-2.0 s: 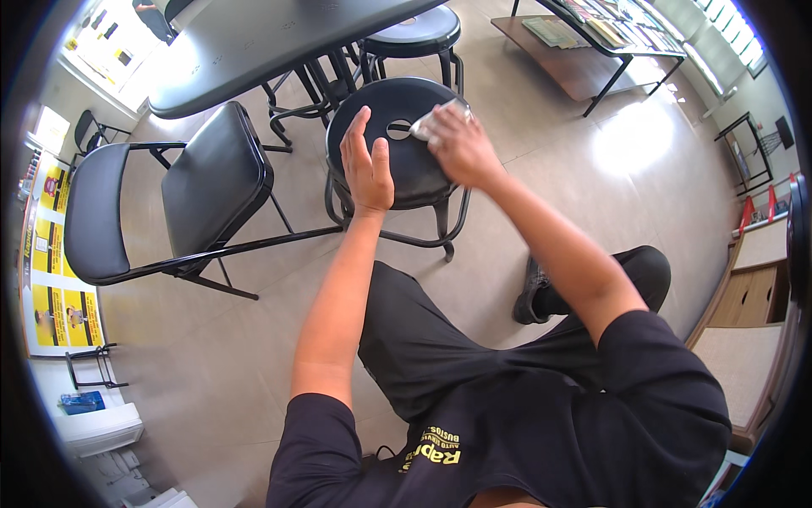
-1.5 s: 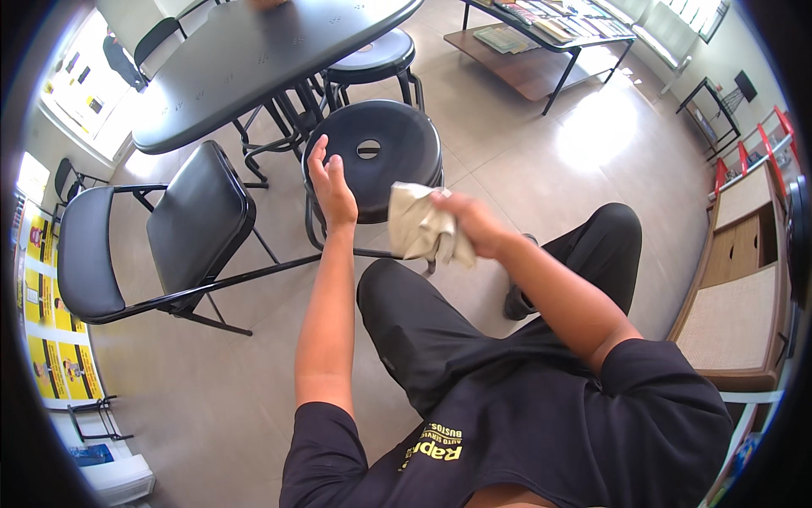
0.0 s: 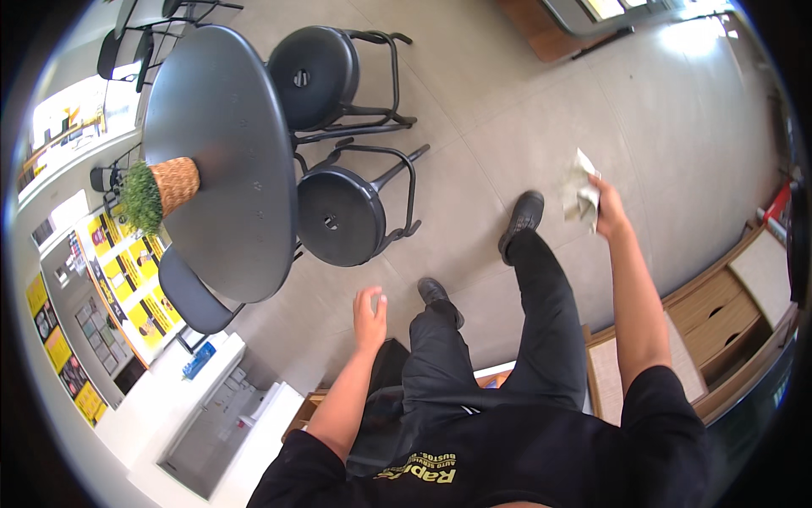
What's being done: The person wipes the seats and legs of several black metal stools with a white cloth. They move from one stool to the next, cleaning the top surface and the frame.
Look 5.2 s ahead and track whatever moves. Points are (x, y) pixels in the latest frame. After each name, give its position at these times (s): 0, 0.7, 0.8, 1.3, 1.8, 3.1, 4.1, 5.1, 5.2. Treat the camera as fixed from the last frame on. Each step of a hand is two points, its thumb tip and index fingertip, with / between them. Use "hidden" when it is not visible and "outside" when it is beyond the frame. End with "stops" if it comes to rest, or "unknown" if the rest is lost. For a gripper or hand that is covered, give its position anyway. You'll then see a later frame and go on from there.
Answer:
white cloth: (580, 190) (453, 147) (442, 151) (436, 137) (338, 149) (305, 166) (408, 132) (395, 144) (399, 145)
left hand: (382, 298)/(377, 291) (370, 240)/(372, 235) (369, 249)/(368, 244) (358, 240)/(346, 249) (349, 240)/(336, 237) (354, 233)/(336, 221) (349, 216)/(335, 211) stops
right hand: (587, 175)/(575, 176) (447, 144)/(446, 135) (434, 146)/(431, 140) (412, 133)/(413, 135) (352, 156)/(336, 148) (312, 173)/(299, 167) (407, 141)/(406, 140) (410, 151)/(400, 151) (412, 156)/(400, 152)

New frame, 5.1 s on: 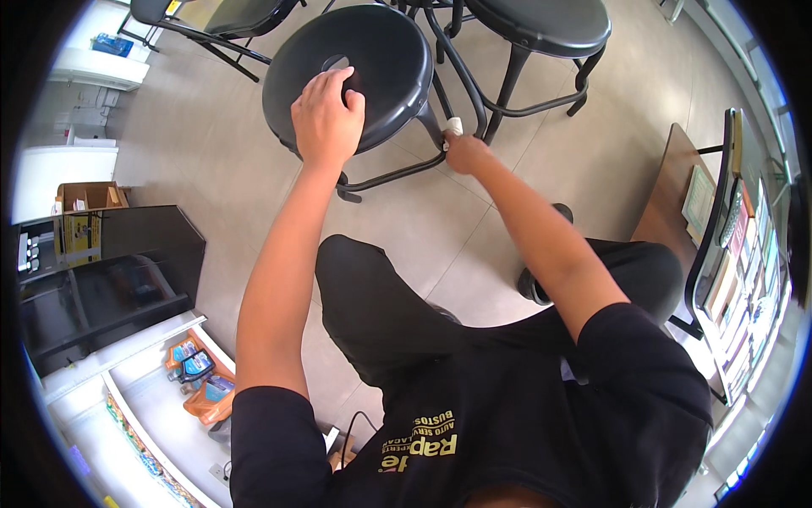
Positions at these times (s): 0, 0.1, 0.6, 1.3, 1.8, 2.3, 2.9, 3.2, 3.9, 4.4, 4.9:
white cloth: (453, 128) (454, 134) (448, 156) (468, 159) (473, 130) (412, 121) (402, 129) (435, 153) (461, 171) (437, 144) (415, 134)
black metal stool: (359, 91) (359, 91) (358, 88) (357, 107) (343, 166) (338, 174) stops
left hand: (349, 91)/(349, 72) (347, 91)/(347, 72) (356, 88)/(346, 70) (359, 62)/(330, 53) (331, 141)/(319, 124) (325, 167)/(309, 140) (317, 168)/(306, 137) (320, 168)/(306, 141) (327, 177)/(309, 147) (333, 176)/(317, 145) (342, 171)/(327, 144)
right hand: (452, 150)/(444, 138) (449, 155)/(444, 139) (441, 168)/(444, 137) (459, 161)/(466, 144) (469, 138)/(484, 122) (420, 146)/(410, 120) (410, 126)/(390, 105) (440, 152)/(444, 142) (449, 148)/(435, 139) (434, 168)/(434, 145) (422, 145)/(420, 137)

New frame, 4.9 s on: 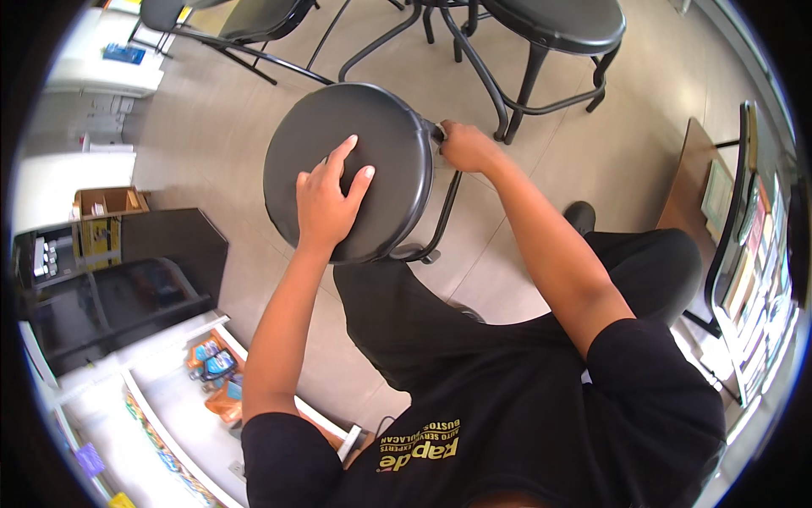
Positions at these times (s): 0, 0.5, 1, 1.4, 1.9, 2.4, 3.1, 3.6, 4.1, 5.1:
white cloth: (439, 135) (462, 127) (472, 213) (548, 243) (626, 239) (519, 109) (466, 43) (497, 97) (491, 95) (450, 98)
black metal stool: (360, 175) (361, 181) (362, 174) (364, 160) (377, 116) (368, 109) stops
black metal stool: (551, 30) (551, 30) (551, 30) (551, 30) (551, 30) (551, 30) (551, 30) (551, 30) (551, 30) (591, 44)
left hand: (369, 173)/(353, 145) (380, 160)/(363, 134) (377, 159)/(360, 131) (375, 135)/(346, 116) (391, 85)/(364, 68) (391, 80)/(368, 65) (394, 82)/(370, 70) (388, 85)/(365, 71) (475, 96)/(454, 52) (458, 102)/(445, 78)
right hand: (447, 146)/(444, 137) (453, 157)/(444, 119) (477, 208)/(462, 183) (558, 245)/(536, 205) (635, 243)/(623, 196) (526, 108)/(517, 95) (469, 61)/(466, 53) (499, 126)/(491, 109) (501, 91)/(488, 80) (580, 19)/(597, 13)

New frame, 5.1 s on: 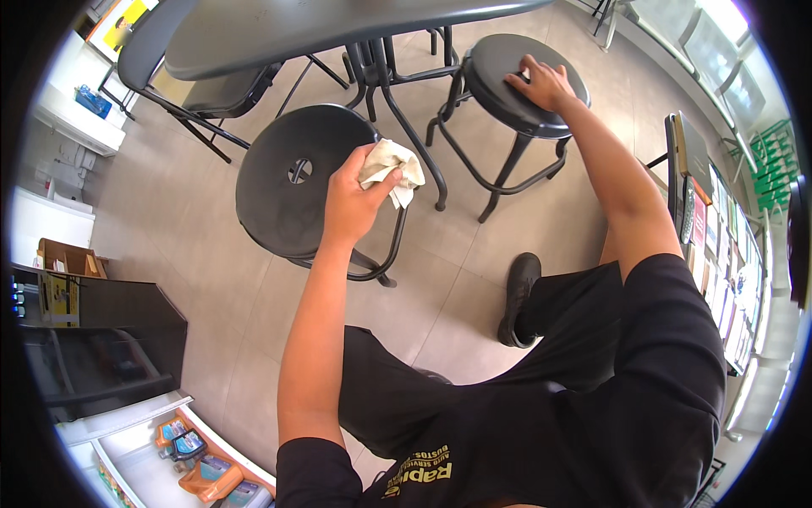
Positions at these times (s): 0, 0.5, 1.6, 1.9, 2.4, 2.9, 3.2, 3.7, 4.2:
white cloth: (393, 169) (381, 153) (437, 182) (434, 189) (427, 205) (412, 161) (402, 127) (387, 78) hidden
black metal stool: (518, 99) (556, 103) stops
left hand: (401, 171)/(389, 150) (395, 162)/(365, 135) (355, 213)/(345, 172) (353, 214)/(343, 172) (356, 212)/(345, 171) (361, 215)/(347, 172) (366, 212)/(349, 172) (376, 157)/(363, 137) (384, 106)/(372, 96)
right hand: (507, 78)/(523, 68) (436, 130)/(436, 97) (435, 197)/(429, 184) (434, 206)/(427, 191) (432, 203)/(431, 199) (418, 148)/(424, 153) (366, 13)/(375, 6) (384, 80)/(400, 76) (371, 17)/(387, 17)

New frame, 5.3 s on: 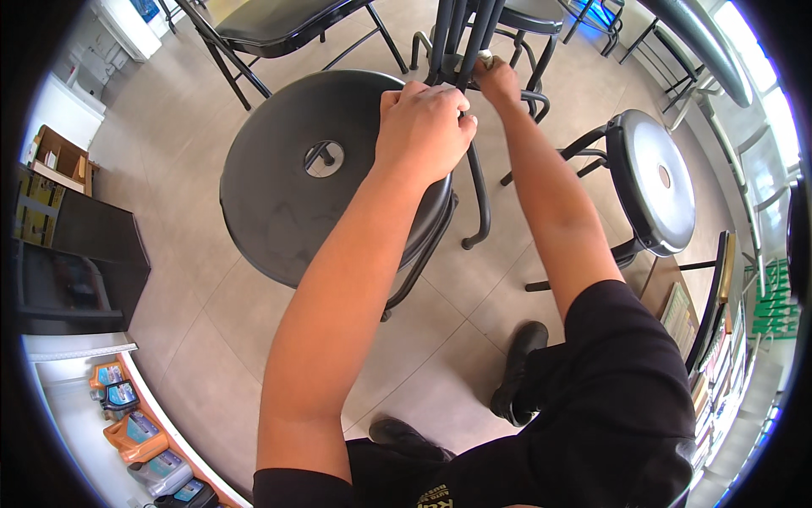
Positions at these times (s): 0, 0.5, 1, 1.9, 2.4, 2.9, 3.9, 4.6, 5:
white cloth: (485, 60) hidden hidden (526, 99) (519, 89) (539, 96) (512, 182) (248, 266) (245, 261)
left hand: (469, 121)/(461, 114) (453, 88)/(449, 80) (442, 82)/(439, 80) (444, 95)/(442, 93) unknown
right hand: (477, 60)/(491, 65) outside (436, 97)/(449, 86) (521, 108)/(533, 94) (508, 98)/(513, 91) (534, 108)/(543, 100) (534, 172)/(503, 155) (415, 204)/(401, 204) (428, 207)/(419, 213)

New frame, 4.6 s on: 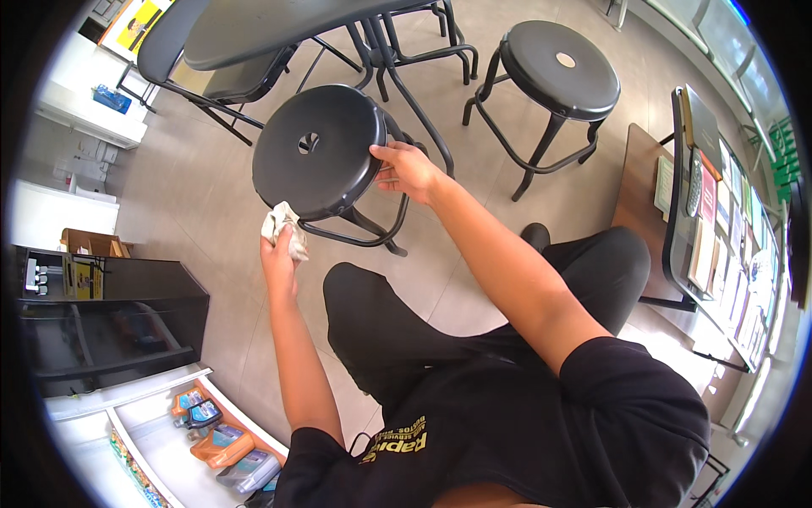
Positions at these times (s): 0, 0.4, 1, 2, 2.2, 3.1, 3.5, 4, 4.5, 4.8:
white cloth: (284, 229) (282, 228) (292, 123) (345, 120) (332, 132) (371, 172) (556, 93) (555, 53) (550, 82) (560, 118)
black metal stool: (556, 84) (556, 84) (556, 84) (556, 84) (556, 84) (556, 84) (556, 84) (560, 85) (550, 113) (556, 149)
left hand: (287, 227)/(281, 220) (284, 226)/(278, 219) (284, 123)/(282, 132) (342, 136)/(343, 130) (333, 147)/(331, 142) (366, 210)/(367, 194) (370, 162)/(373, 150) (372, 158)/(373, 148) (373, 161)/(376, 154) (380, 158)/(381, 151)
right hand: (371, 149)/(368, 155) (382, 148)/(382, 157) (347, 133)/(341, 103) (360, 150)/(356, 134) (361, 149)/(356, 131) (382, 197)/(396, 169) (553, 85)/(569, 82) (550, 57)/(568, 60) (528, 93)/(563, 95) (534, 131)/(568, 136)

